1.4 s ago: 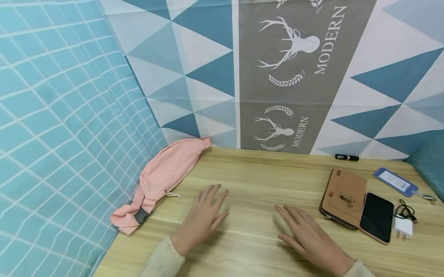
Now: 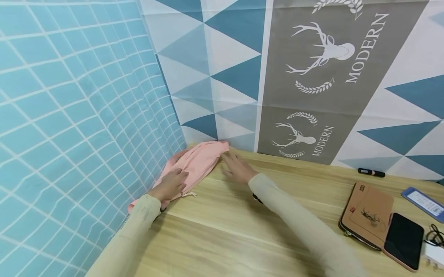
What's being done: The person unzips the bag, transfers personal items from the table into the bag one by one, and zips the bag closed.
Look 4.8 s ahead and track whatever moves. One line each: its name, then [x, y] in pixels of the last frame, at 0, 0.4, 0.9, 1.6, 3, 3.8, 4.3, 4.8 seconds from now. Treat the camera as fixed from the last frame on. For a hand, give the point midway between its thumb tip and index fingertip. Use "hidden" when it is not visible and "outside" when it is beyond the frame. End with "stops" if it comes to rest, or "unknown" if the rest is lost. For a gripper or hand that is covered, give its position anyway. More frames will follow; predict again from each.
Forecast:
pink waist bag: [193, 167] [195, 173] [197, 174] [216, 173] [296, 208] [316, 226] [314, 250] [317, 270]
left hand: [182, 180] [180, 175] [174, 176] [193, 163] [261, 192] [273, 222] [275, 260] outside
right hand: [217, 162] [220, 156] [224, 164] [250, 173] [337, 233] [347, 237] [361, 265] [361, 260]

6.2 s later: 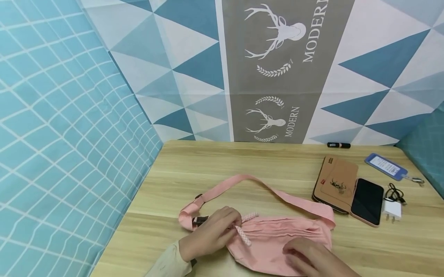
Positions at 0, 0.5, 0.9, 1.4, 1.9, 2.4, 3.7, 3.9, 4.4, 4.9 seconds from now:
pink waist bag: [277, 243] [273, 249] [274, 251] [275, 250] [270, 223] [265, 221] [255, 206] [257, 208] [257, 209] [256, 216]
left hand: [235, 231] [232, 230] [232, 230] [236, 232] [242, 196] [237, 193] [215, 184] [216, 186] [224, 186] [223, 196]
right hand: [282, 257] [258, 230] [238, 227] [241, 223] [250, 200] [259, 202] [309, 206] [311, 208] [285, 207] [264, 215]

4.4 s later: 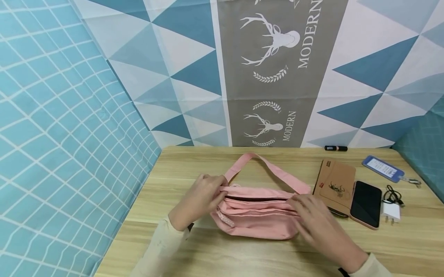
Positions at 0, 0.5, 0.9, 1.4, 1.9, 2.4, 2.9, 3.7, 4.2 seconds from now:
pink waist bag: [257, 213] [256, 220] [258, 226] [260, 214] [256, 213] [258, 218] [260, 214] [257, 215] [252, 215]
left hand: [223, 191] [222, 201] [244, 207] [238, 189] [231, 193] [252, 206] [246, 197] [245, 198] [242, 199]
right hand: [285, 210] [264, 219] [265, 229] [266, 234] [278, 232] [280, 235] [291, 220] [346, 180] [331, 191]

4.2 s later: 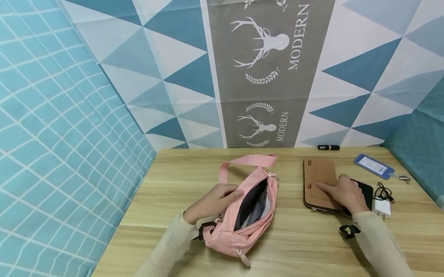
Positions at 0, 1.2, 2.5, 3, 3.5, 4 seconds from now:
pink waist bag: [246, 215] [246, 215] [240, 223] [240, 221] [243, 221] [241, 217]
brown zip wallet: [321, 185] [311, 193] [283, 222] [277, 214] [269, 210] [265, 207]
left hand: [236, 200] [237, 200] [243, 204] [245, 205] [247, 208] [241, 205]
right hand: [324, 190] [317, 182] [283, 200] [276, 193] [266, 189] [264, 185]

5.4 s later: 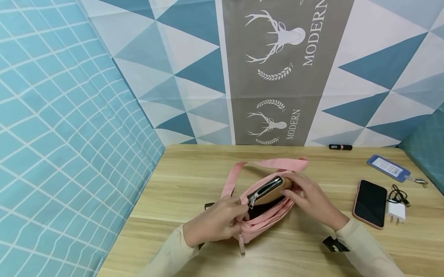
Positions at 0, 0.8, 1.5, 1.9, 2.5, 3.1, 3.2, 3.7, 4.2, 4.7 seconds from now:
pink waist bag: [262, 209] [256, 206] [252, 202] [253, 200] [254, 197] [258, 198] stops
brown zip wallet: [269, 192] [263, 190] [252, 190] [250, 191] [243, 193] [242, 197] [242, 197] [247, 197] [249, 197] [246, 205]
left hand: [235, 223] [228, 210] [221, 201] [217, 199] [218, 196] [219, 199] [219, 199] [226, 200] [231, 188] [231, 181]
right hand: [278, 185] [277, 188] [266, 192] [264, 192] [253, 194] [249, 203] [248, 203] [252, 211] [254, 216] [253, 217]

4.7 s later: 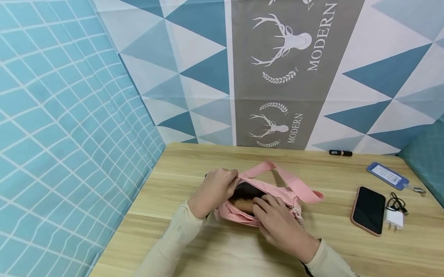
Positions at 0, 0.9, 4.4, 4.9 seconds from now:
brown zip wallet: [246, 205] [251, 208] [258, 212] [258, 212]
blue card holder with key ring: [388, 175] [388, 175] [393, 174] [370, 171]
left hand: [233, 182] [237, 187] stops
right hand: [253, 218] [258, 215] [409, 174] [394, 176]

